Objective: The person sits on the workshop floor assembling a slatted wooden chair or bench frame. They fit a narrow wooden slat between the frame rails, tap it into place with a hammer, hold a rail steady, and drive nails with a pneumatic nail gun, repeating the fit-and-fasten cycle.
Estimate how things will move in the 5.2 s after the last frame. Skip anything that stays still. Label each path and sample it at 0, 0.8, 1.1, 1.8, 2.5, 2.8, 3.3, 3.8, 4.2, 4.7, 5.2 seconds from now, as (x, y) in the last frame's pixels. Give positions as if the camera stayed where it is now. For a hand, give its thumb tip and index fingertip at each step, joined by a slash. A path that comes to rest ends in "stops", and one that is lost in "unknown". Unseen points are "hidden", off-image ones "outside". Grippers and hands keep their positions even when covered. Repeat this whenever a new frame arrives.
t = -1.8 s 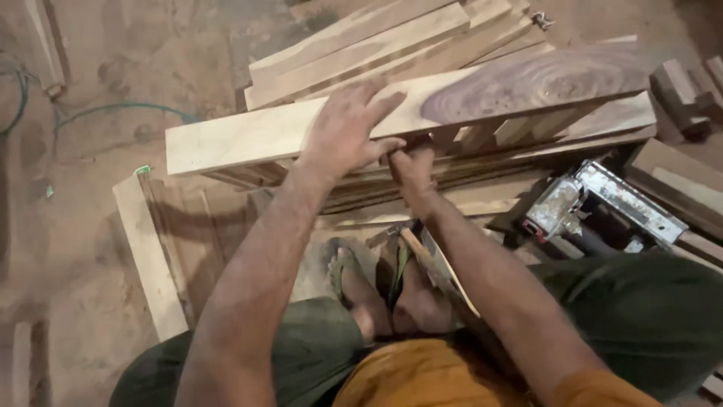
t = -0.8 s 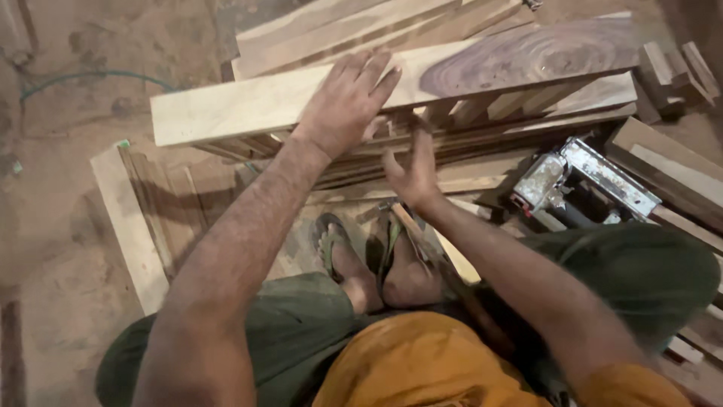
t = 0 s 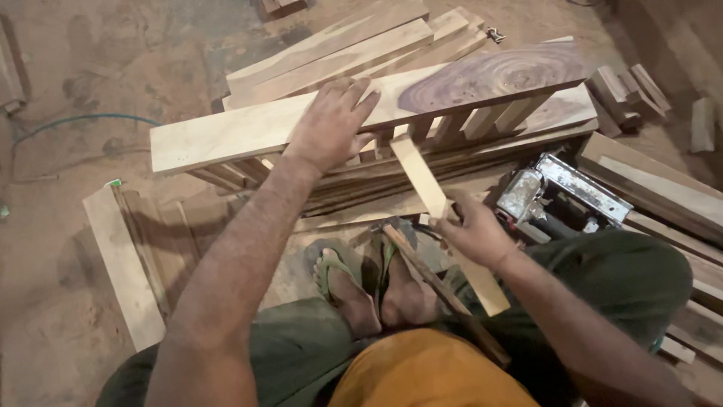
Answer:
slatted wooden frame: (378, 127) (382, 134) (382, 136) (385, 135) (384, 138) (384, 138) (382, 141) (371, 140) stops
narrow pale wooden slat: (450, 224) (432, 227) (420, 227) (422, 230) (438, 245) (439, 251) (450, 276) (429, 281) (462, 327) stops
wooden-handled hammer: (438, 287) (438, 287) (438, 287) (438, 287) (438, 287) (438, 287) (438, 287) (438, 287) (434, 295) (435, 234) (422, 245)
left hand: (368, 141)/(376, 90) (375, 145)/(378, 96) (371, 148)/(378, 99) (368, 147)/(378, 98) (369, 149)/(377, 105) (372, 149)/(376, 103) (368, 148)/(375, 106) (373, 150)/(365, 116) (372, 154)/(371, 111) stops
right hand: (433, 221)/(439, 196) (417, 216)/(425, 197) (412, 212)/(411, 207) (414, 207)/(409, 209) (422, 200)/(414, 202) (423, 201)/(415, 202) (428, 209)/(422, 212) (457, 248)/(471, 245) (406, 275)/(414, 263) (407, 223)/(411, 207) (405, 230)/(404, 211)

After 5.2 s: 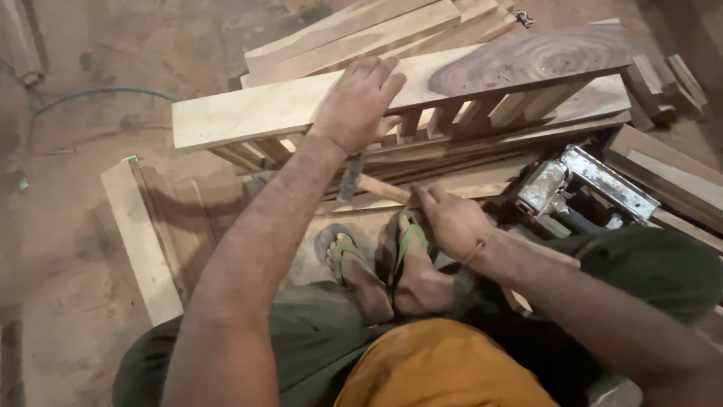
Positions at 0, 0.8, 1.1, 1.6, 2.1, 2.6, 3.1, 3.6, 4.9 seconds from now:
narrow pale wooden slat: (514, 296) (514, 296) (514, 296) (514, 296) (514, 296) (514, 296) (514, 296) (514, 296) (490, 255)
wooden-handled hammer: (452, 217) (474, 208) (473, 202) (459, 283) (460, 262) (425, 238) (430, 232) (441, 233) (450, 274)
left hand: (397, 123)/(401, 78) (407, 124)/(408, 79) (399, 123)/(406, 81) (394, 102)/(404, 56) (402, 110)/(401, 46) (398, 112)/(400, 48) stops
right hand: (429, 207)/(428, 187) (442, 184)/(449, 176) (439, 188)/(447, 179) (416, 249)/(425, 243) (432, 247)/(430, 224) (420, 241)/(404, 213) (418, 236)/(409, 207) (429, 223)/(426, 205) (455, 224)/(473, 199)

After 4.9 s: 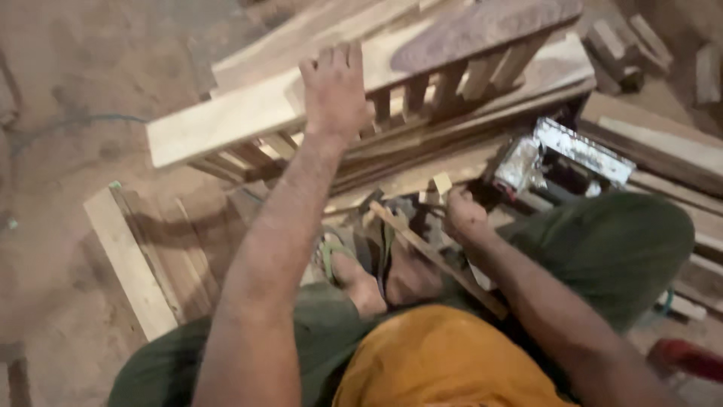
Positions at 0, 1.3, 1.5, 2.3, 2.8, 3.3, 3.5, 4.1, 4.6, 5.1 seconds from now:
slatted wooden frame: (373, 95) (375, 99) (377, 97) (375, 100) (378, 98) (380, 97) (381, 94) (393, 92) stops
narrow pale wooden slat: (463, 231) (457, 179) (449, 179) (425, 194) (450, 218) (434, 219) stops
left hand: (361, 104)/(350, 41) (369, 98)/(355, 38) (365, 101)/(354, 37) (366, 103)/(356, 38) (366, 98)/(357, 39) (370, 97)/(357, 35) (372, 99)/(358, 37) (368, 91)/(373, 30) (364, 74)/(372, 22) (369, 87)/(373, 25)
right hand: (440, 208)/(455, 181) (435, 135)/(424, 142) (430, 134)/(418, 140) (413, 152)/(407, 166) (427, 184)/(426, 191) (380, 118)/(386, 91) (375, 94)/(372, 89) (373, 93)/(371, 89) (372, 97)/(372, 87) (379, 94)/(384, 95)

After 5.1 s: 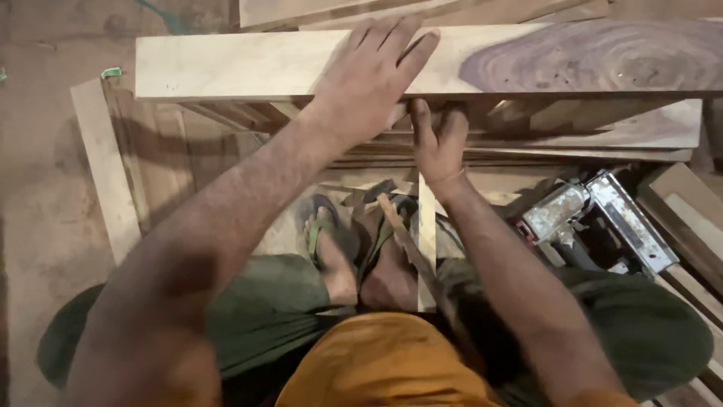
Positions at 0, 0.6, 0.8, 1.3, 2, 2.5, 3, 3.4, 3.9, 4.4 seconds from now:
slatted wooden frame: (429, 99) (421, 96) (416, 94) (421, 98) (421, 100) (417, 92) stops
narrow pale wooden slat: (426, 242) (443, 242) (437, 237) (398, 224) (398, 232) (398, 217) (405, 217) (401, 213) (402, 218) (407, 216)
wooden-handled hammer: (427, 274) (427, 274) (427, 274) (427, 274) (427, 274) (427, 274) (427, 274) (433, 291) (580, 239) (340, 137)
left hand: (401, 105)/(431, 33) (422, 101)/(402, 18) (423, 76)/(403, 22) (417, 84)/(401, 23) (417, 91)/(400, 28) (372, 102)/(357, 79) (407, 168)/(405, 176) (409, 161)/(412, 165) (411, 168)/(415, 166) (415, 164)/(419, 165)
right hand: (413, 108)/(420, 107) (422, 241)/(434, 219) (416, 237)/(422, 221) (387, 212)/(387, 206) (390, 202)/(386, 200) (397, 175)/(387, 176) (447, 177)/(418, 190) (393, 271)/(388, 267) (566, 283)/(576, 268) (414, 229)/(316, 119)

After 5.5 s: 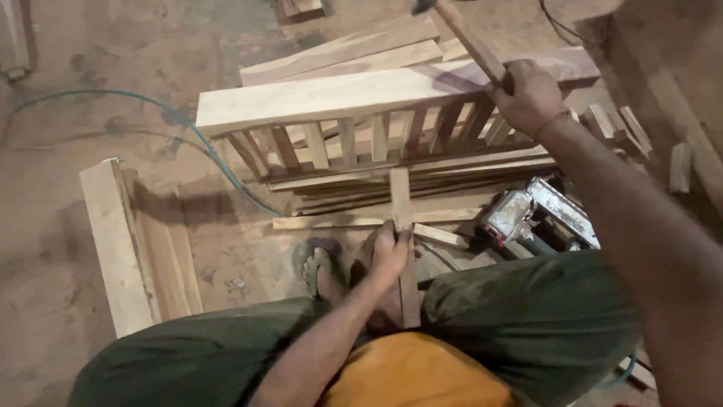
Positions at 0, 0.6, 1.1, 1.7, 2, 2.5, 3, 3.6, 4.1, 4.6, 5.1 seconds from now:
slatted wooden frame: (398, 118) (404, 136) (403, 125) (399, 128) (400, 131) (399, 127) (371, 127) (373, 129) (371, 124) (371, 126) (378, 124)
narrow pale wooden slat: (404, 246) (399, 257) (399, 257) (393, 258) (427, 235) (429, 229) (406, 215) (406, 218) (419, 209) (417, 209) (427, 245)
wooden-handled hammer: (497, 75) (524, 127) (475, 311) (459, 314) stops
left hand: (408, 226)/(406, 227) (421, 137)/(407, 78) (421, 125)/(405, 73) (414, 128)/(402, 79) (415, 130)/(403, 79) (415, 128)/(403, 77) (383, 131)/(369, 78) (383, 130)/(369, 79) (379, 130)/(368, 80) (370, 135)/(367, 80) (374, 137)/(369, 80)
right hand: (486, 86)/(503, 76) (506, 143)/(515, 141) (455, 298)/(455, 268) (375, 240)/(393, 228) (424, 223)/(431, 205) (426, 206)/(428, 191) (402, 197)/(407, 182) (401, 199)/(405, 187) (417, 183)/(417, 163) (416, 183)/(421, 163) (431, 109)/(450, 72)

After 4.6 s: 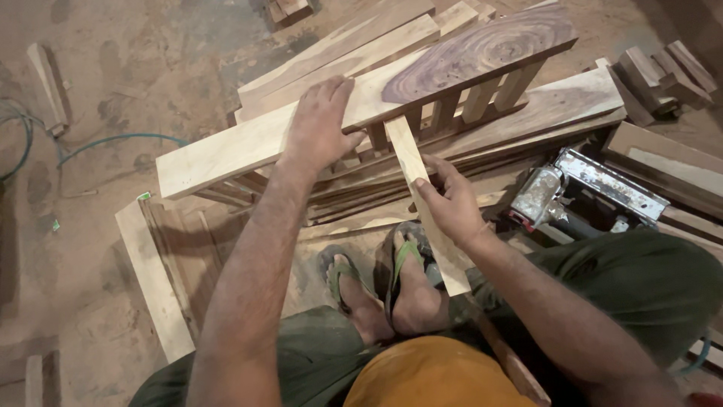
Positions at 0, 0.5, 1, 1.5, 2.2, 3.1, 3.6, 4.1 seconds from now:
slatted wooden frame: (371, 122) (373, 121) (376, 120) (385, 112) (384, 110) (392, 113) (389, 114) (380, 119)
narrow pale wooden slat: (427, 206) (447, 240) stops
left hand: (362, 138)/(349, 81) (367, 139)/(350, 81) (379, 144)/(364, 134) (380, 125)/(379, 139) (382, 117)/(382, 125) (360, 106)/(372, 132) (356, 108)/(363, 124) (360, 107)/(372, 137)
right hand: (418, 181)/(422, 157) (422, 99)/(436, 54) (429, 99)/(436, 36) (430, 105)/(443, 43) (429, 100)/(449, 45) (429, 107)/(454, 44) (431, 107)/(454, 47) (396, 121)/(404, 55)

